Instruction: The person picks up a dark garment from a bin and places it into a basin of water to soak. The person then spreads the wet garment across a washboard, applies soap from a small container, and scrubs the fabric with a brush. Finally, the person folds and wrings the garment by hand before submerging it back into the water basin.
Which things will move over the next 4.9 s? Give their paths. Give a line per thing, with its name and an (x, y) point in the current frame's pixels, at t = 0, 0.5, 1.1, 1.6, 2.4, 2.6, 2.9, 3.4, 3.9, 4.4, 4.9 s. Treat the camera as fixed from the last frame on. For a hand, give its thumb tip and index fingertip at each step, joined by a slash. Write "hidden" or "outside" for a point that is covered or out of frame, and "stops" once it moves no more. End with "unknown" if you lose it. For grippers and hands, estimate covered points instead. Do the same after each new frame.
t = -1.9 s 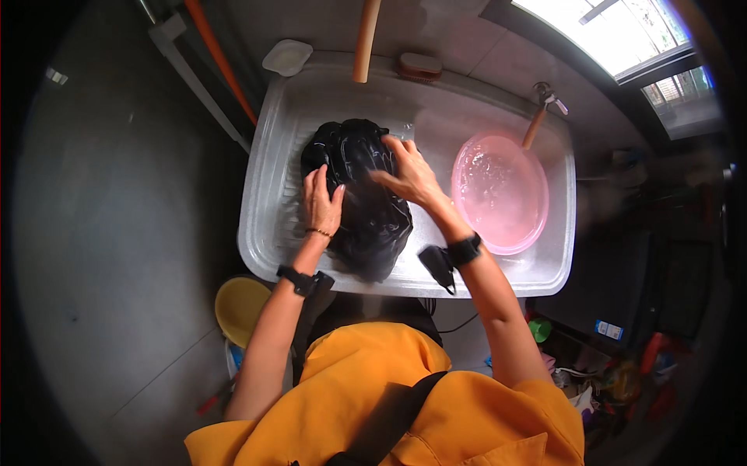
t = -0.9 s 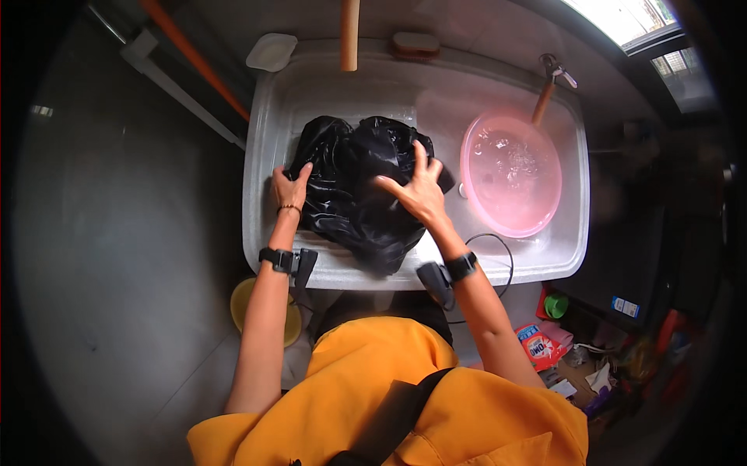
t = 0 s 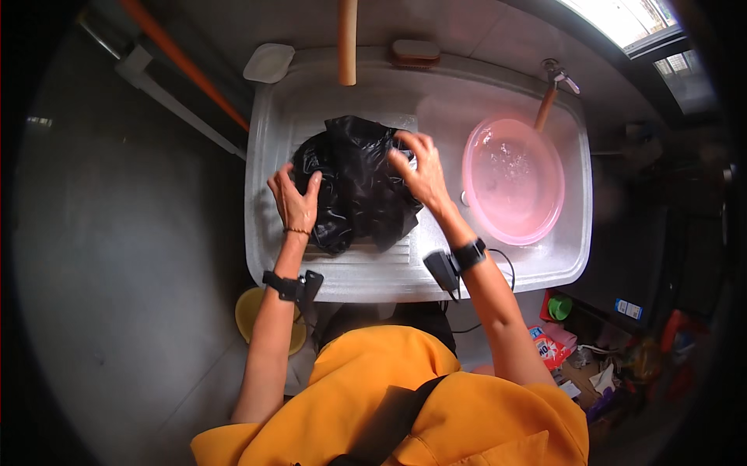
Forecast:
black garment with light blue and red trim: (356, 183) (365, 204) (365, 198) (365, 203) (371, 210) (365, 208) (363, 201) (374, 202) (370, 213) (358, 212) (359, 217)
left hand: (322, 177)/(297, 165) (362, 233)/(346, 200) (348, 162)/(342, 176) (346, 165)/(328, 148) (356, 193)/(352, 198) (344, 170)/(340, 178) (344, 160)/(323, 149) (322, 169)/(350, 170) (325, 198)/(308, 168) (367, 225)/(360, 205) (357, 189)/(354, 200)
right hand: (385, 160)/(392, 142) (357, 248)/(361, 222) (356, 164)/(360, 168) (352, 174)/(354, 161) (360, 185)/(368, 193) (356, 163)/(362, 169) (380, 152)/(396, 141) (396, 170)/(395, 181) (415, 172)/(427, 157) (363, 243)/(373, 219) (365, 200)/(373, 205)

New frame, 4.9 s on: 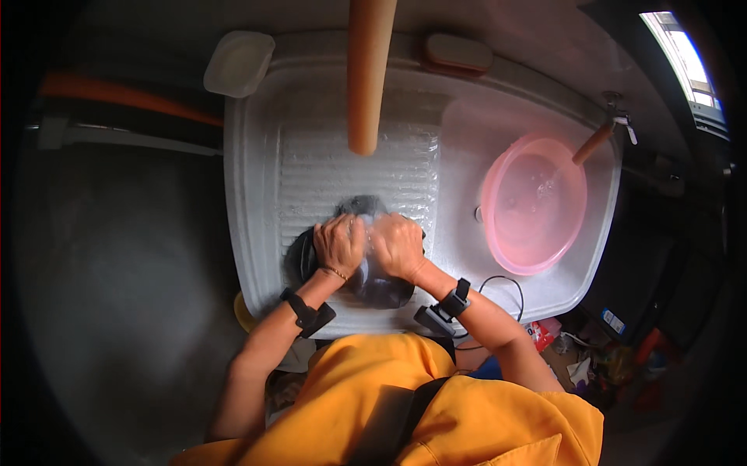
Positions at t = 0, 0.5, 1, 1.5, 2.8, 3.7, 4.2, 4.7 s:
black garment with light blue and red trim: (362, 253) (363, 239) (370, 280) (373, 273) (373, 227) (366, 225) (361, 221) (368, 265)
left hand: (360, 220)/(355, 227) (349, 187)/(317, 166) (386, 301)/(371, 271) (376, 256)/(370, 248) (386, 222)/(374, 207) (385, 210)/(375, 192) (365, 197)/(307, 141) (385, 296)/(375, 268)
right hand: (369, 234)/(377, 236) (363, 187)/(364, 171) (387, 305)/(390, 286) (380, 258)/(386, 258) (540, 206)/(532, 203) (542, 209)/(528, 203) (376, 170)/(377, 156) (374, 305)/(379, 280)

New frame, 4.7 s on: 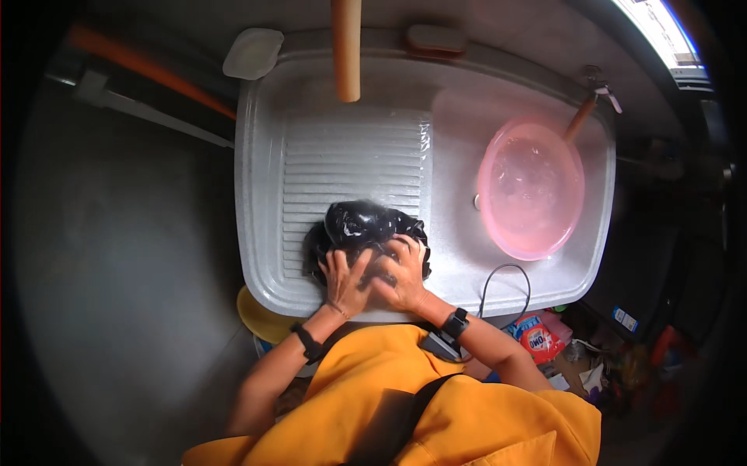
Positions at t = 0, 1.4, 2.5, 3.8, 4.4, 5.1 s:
black garment with light blue and red trim: (365, 242) (370, 230) (371, 241) (541, 234) (521, 188) (496, 179)
left hand: (382, 276)/(372, 246) (380, 196)/(350, 150) (377, 229)/(378, 221) (495, 217)/(497, 190) (490, 209)/(501, 166) (476, 208)/(470, 189)
right hand: (370, 282)/(376, 258) (394, 202)/(390, 192) (375, 224)/(384, 229) (589, 222)/(572, 207) (525, 210)/(537, 179) (506, 200)/(503, 180)

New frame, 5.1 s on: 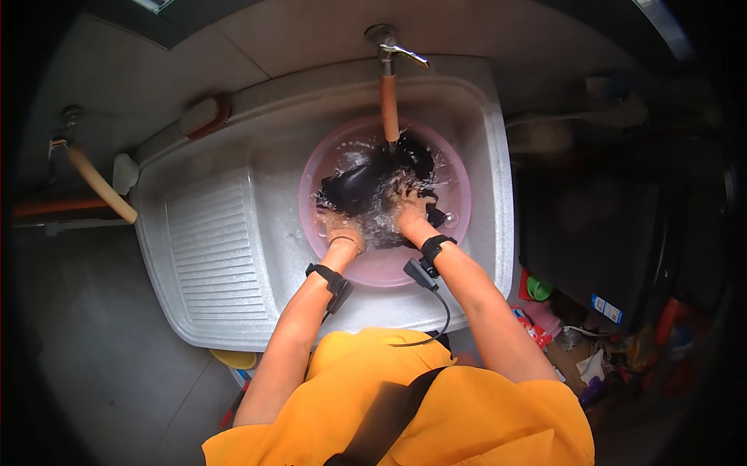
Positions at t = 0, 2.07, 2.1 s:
left hand: (358, 230)/(353, 211) (334, 197)/(311, 179) (338, 206)/(313, 183)
right hand: (393, 213)/(388, 191) (438, 193)/(452, 164) (440, 193)/(455, 165)

